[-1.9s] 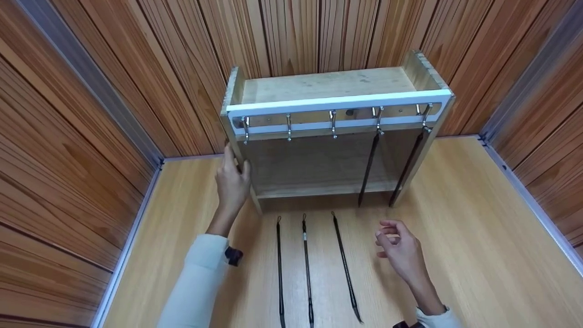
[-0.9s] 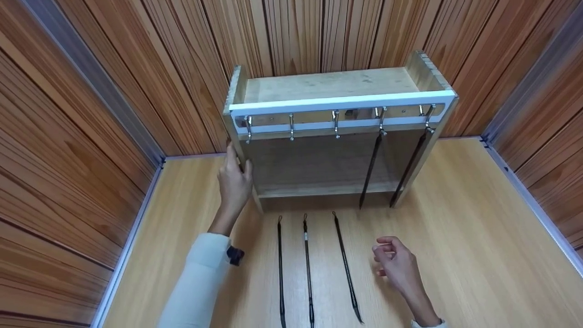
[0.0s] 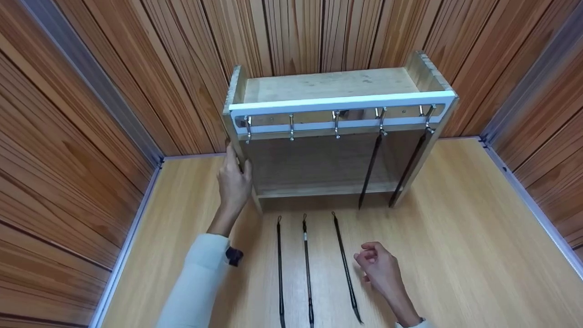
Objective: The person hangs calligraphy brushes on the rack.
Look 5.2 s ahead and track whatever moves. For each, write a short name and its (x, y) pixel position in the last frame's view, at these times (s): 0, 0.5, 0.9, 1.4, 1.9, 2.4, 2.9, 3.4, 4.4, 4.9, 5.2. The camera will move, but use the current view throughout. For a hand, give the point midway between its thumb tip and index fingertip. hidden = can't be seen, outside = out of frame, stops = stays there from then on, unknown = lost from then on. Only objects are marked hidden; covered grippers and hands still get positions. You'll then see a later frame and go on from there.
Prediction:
dark brown calligraphy brush: (346, 268) (346, 268) (346, 268) (346, 268) (340, 269) (339, 270) (340, 264) (344, 259) (346, 243) (346, 233) (345, 231)
right hand: (362, 252) (360, 255) (354, 256) (347, 258) (342, 262) (343, 264) (345, 259) (347, 255) (351, 243) (350, 237) (350, 235)

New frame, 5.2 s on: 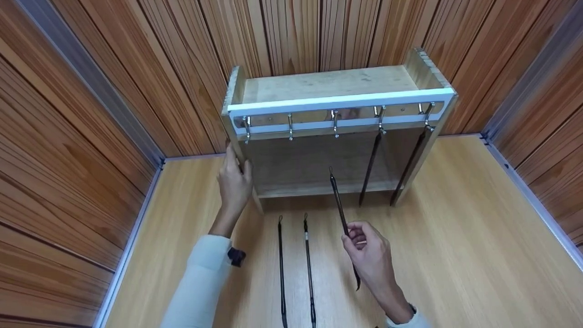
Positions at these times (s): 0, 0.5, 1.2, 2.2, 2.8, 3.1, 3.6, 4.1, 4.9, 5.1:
dark brown calligraphy brush: (345, 230) (345, 219) (347, 209) (347, 197) (346, 197) (346, 196) (343, 191) (341, 187) (336, 179) (332, 171)
right hand: (350, 234) (349, 226) (352, 218) (351, 205) (352, 203) (351, 202) (347, 198) (344, 197) stops

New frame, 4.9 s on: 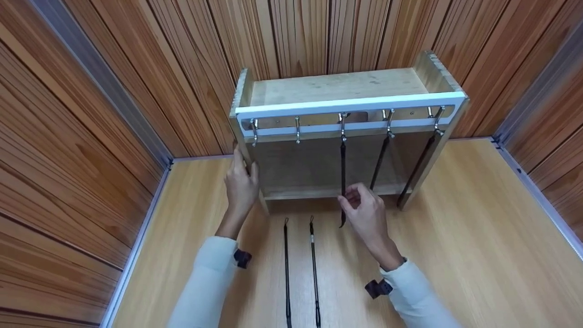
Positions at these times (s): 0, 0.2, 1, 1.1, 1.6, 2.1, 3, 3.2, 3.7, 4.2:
left hand: (252, 153) (252, 153) (252, 152) (252, 153) (254, 164) (259, 187) (250, 228) (246, 235) (238, 242) (246, 264)
right hand: (346, 196) (347, 198) (355, 207) (356, 209) (390, 208) (420, 196) (447, 160) (440, 158) (439, 151) (437, 149)

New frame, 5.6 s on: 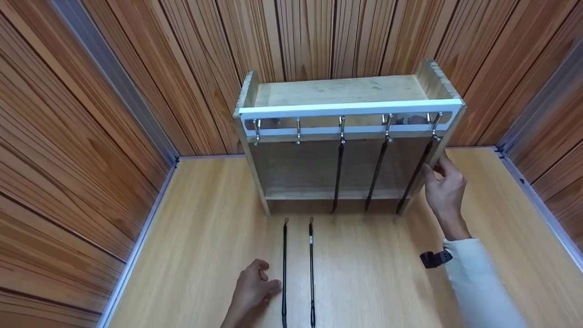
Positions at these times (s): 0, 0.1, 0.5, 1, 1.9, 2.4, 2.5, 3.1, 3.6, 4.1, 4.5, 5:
dark brown calligraphy brush: (284, 274) (284, 274) (284, 274) (283, 273) (283, 270) (287, 258) (288, 255) (287, 239) (278, 223) (268, 207) stops
left hand: (278, 277) (280, 278) (288, 281) (289, 282) (286, 276) (292, 267) (292, 265) (292, 250) (285, 235) (276, 222) stops

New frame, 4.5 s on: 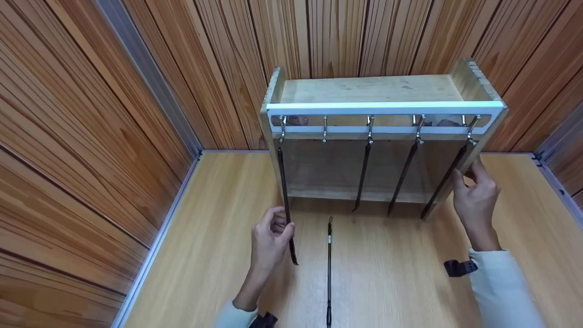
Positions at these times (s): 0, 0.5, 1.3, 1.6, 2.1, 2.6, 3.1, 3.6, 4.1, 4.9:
dark brown calligraphy brush: (286, 204) (288, 203) (289, 191) (288, 187) (289, 175) stops
left hand: (295, 219) (296, 217) (297, 209) (297, 205) (294, 208) (293, 213) (285, 230) (283, 249) (294, 260) (322, 275)

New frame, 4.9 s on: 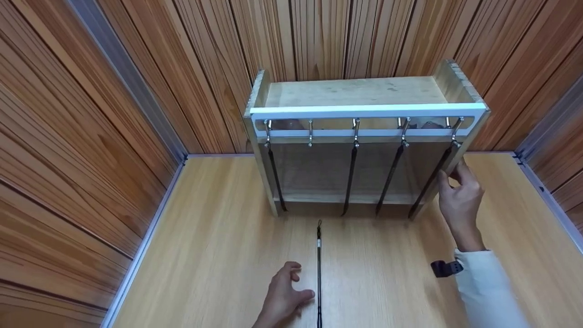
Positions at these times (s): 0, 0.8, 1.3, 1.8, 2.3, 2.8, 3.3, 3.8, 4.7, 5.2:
calligraphy brush with white label: (319, 281) (319, 281) (321, 281) (321, 282) (320, 270) (318, 257) (317, 250) (314, 236) (315, 221) (315, 218)
left hand: (312, 281) (326, 282) (326, 284) (326, 288) (323, 277) (321, 262) (321, 256) (320, 246) (321, 232) (322, 228)

